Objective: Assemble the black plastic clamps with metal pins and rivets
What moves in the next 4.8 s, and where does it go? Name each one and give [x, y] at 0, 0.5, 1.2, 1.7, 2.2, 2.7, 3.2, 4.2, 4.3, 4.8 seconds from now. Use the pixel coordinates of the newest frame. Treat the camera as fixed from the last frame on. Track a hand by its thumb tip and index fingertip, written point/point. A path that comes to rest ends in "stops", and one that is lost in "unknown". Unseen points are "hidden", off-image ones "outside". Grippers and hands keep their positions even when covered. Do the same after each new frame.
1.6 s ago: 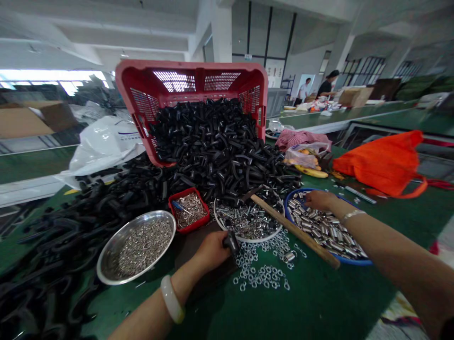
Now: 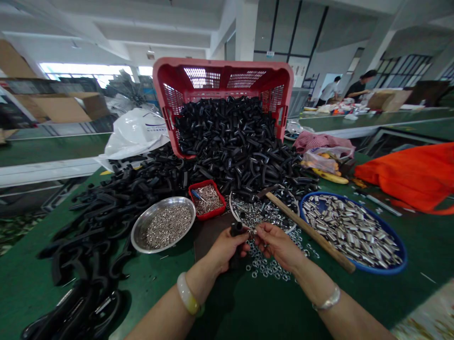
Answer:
black plastic clamp arm: [236, 242] [233, 245] [236, 251] [233, 239] [218, 239] [221, 242] [221, 242] [220, 243] [221, 243] [221, 239]
silver metal sleeve: [252, 230] [247, 229] [243, 218] [238, 225] [224, 216] [224, 219] [224, 219] stops
wooden-handled hammer: [303, 227] [303, 227] [303, 227] [303, 227] [303, 227] [303, 227] [303, 227] [303, 227] [303, 227] [294, 218]
left hand: [251, 233]/[248, 230] [243, 227]/[244, 232] [250, 235]/[246, 239] [249, 238]/[244, 240] [222, 219]/[227, 224] [227, 220]/[230, 225] [228, 221]/[230, 224] [224, 217]/[227, 222] stops
right hand: [258, 227]/[257, 233] [253, 227]/[253, 227] [244, 221]/[241, 217] [236, 225]/[235, 223] [256, 220]/[252, 219] [254, 215]/[250, 215] [257, 216]/[256, 216] [227, 225]/[224, 221] [232, 223]/[228, 216] [277, 216]/[268, 216]

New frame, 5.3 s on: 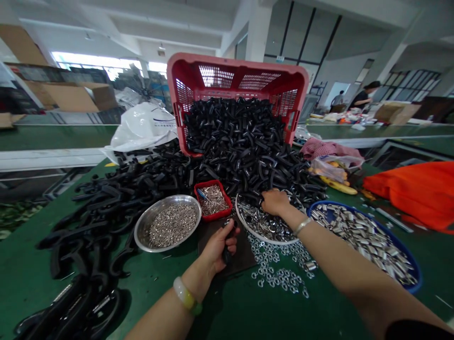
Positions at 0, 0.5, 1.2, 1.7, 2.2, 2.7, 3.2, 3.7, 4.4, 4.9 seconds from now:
black plastic clamp arm: [228, 246] [227, 247] [226, 248] [222, 250] [218, 244] [222, 238] [221, 248] [220, 248] [229, 241] [220, 246]
silver metal sleeve: [228, 222] [229, 221] [228, 221] [227, 220] [213, 218] [221, 217] [220, 218] [221, 220] [231, 231] [239, 239]
short black plastic connector: hidden hidden [272, 194] [237, 226] [220, 237] [234, 228] [233, 224] [232, 224] [234, 239] [228, 247]
wooden-handled hammer: [311, 237] [317, 249] stops
left hand: [233, 221]/[234, 226] [233, 221]/[235, 227] [231, 222]/[233, 227] [224, 221]/[230, 230] [213, 224]/[225, 237] [231, 223]/[230, 227] [228, 221]/[226, 228] [228, 221]/[228, 228] [243, 255]/[240, 240] [230, 264]/[230, 240]
right hand: [263, 202]/[263, 200] [283, 197]/[283, 199] [275, 196]/[272, 193] [237, 235]/[233, 226] [232, 262]/[220, 249] [238, 220]/[241, 246] [232, 223]/[237, 227] [233, 223]/[236, 226] [241, 232]/[230, 224] [239, 242]/[235, 238]

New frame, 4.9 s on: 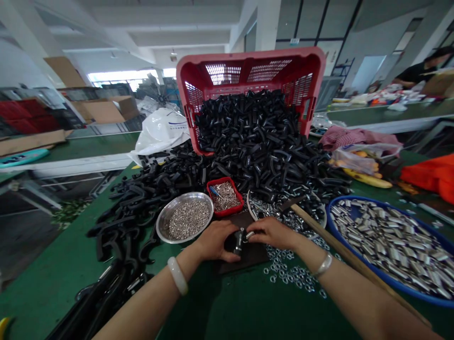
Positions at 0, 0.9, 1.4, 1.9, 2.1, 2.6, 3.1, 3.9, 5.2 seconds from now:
black plastic clamp arm: [231, 241] [230, 234] [230, 234] [230, 234] [230, 234] [235, 237] [232, 236] [232, 231] [230, 241]
silver metal sleeve: [250, 234] [250, 232] [250, 232] [250, 232] [250, 232] [250, 232] [250, 232] [245, 225] [245, 216]
short black plastic connector: [240, 242] [241, 238] [241, 238] [241, 238] [241, 238] [241, 238] [240, 236] [239, 232] [239, 231]
wooden-handled hammer: [341, 250] [334, 242] [337, 245] [337, 246] [338, 247] [339, 247] [294, 248] [329, 226] [336, 224]
left hand: [241, 258]/[241, 236] [234, 203]/[235, 200] [232, 205]/[235, 203] [242, 216]/[240, 217] [241, 222]/[239, 222] [242, 226]/[238, 227] [243, 248]/[235, 227] [243, 243]/[229, 224] [140, 170]/[150, 173]
right hand: [250, 238]/[246, 234] [307, 225]/[308, 219] [314, 232]/[311, 219] [314, 234]/[311, 219] [314, 234]/[311, 219] [319, 233]/[323, 233] [294, 248]/[275, 225] [313, 219]/[309, 209] [237, 215]/[239, 222]

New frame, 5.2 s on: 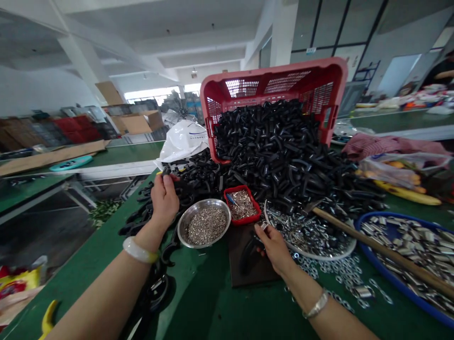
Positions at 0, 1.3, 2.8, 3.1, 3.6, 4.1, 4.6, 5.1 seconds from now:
black plastic clamp arm: [249, 251] [258, 248] [254, 244] [247, 251] stops
silver metal sleeve: [264, 226] hidden [265, 239] stops
short black plastic connector: [258, 241] hidden [260, 252] stops
black plastic clamp arm: [167, 173] [283, 226] [255, 228] stops
left hand: [171, 176]/[178, 179] [262, 215]/[261, 229] [267, 255]/[254, 218] [241, 213]/[238, 210] [236, 204]/[236, 205] [250, 232]/[253, 233] [252, 233]/[251, 234] [255, 233]/[251, 232]
right hand: [256, 224]/[258, 232] [260, 234]/[260, 237] [250, 204]/[250, 205] [250, 207]/[249, 207] [258, 210]/[253, 208] [273, 231]/[267, 230] stops

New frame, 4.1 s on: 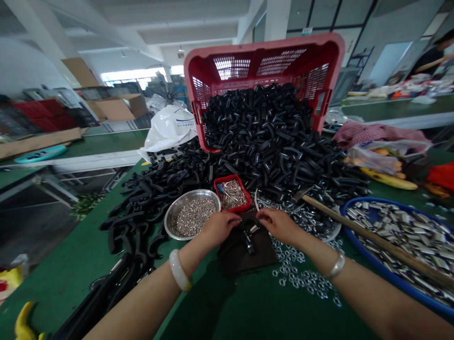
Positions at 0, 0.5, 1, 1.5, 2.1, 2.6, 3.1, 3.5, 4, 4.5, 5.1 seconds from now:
black plastic clamp arm: [235, 243] [235, 243] [235, 243] [239, 237] [244, 231] [250, 240] [241, 248] stops
black plastic clamp arm: [243, 225] [243, 225] [243, 225] [249, 222] [254, 224] [241, 225] [237, 224] [232, 221] stops
small blue-handled tool: [221, 189] [221, 189] [221, 189] [221, 189] [221, 189] [221, 189] [221, 189] [220, 187] [239, 185] [261, 209] [265, 209]
left hand: [238, 222]/[242, 222] [241, 223]/[241, 224] [245, 222]/[241, 221] [254, 243]/[244, 229] [254, 231]/[246, 233] [242, 225]/[234, 227] [238, 223]/[232, 214] stops
right hand: [262, 220]/[256, 219] [258, 218]/[258, 221] [260, 220]/[258, 221] [268, 231]/[256, 221] [262, 227]/[257, 220] [254, 220]/[253, 219] [233, 197]/[231, 196] [219, 193]/[222, 190] [237, 188]/[236, 186] [251, 215]/[253, 213] [252, 217]/[255, 215]

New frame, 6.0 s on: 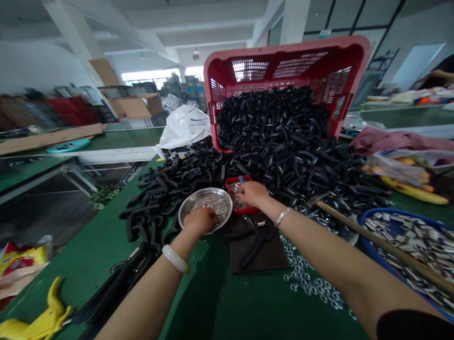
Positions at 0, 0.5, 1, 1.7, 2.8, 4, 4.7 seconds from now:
left hand: [215, 219]/[213, 215] [209, 213]/[207, 215] [208, 213]/[206, 214] [218, 210]/[218, 210] [249, 224]/[250, 222] [248, 222]/[248, 221] [226, 208]/[225, 212]
right hand: [239, 194]/[241, 194] [214, 210]/[217, 209] [215, 207]/[217, 209] [264, 215]/[263, 216] [266, 217]/[263, 211] [266, 224]/[257, 216] [233, 208]/[233, 209]

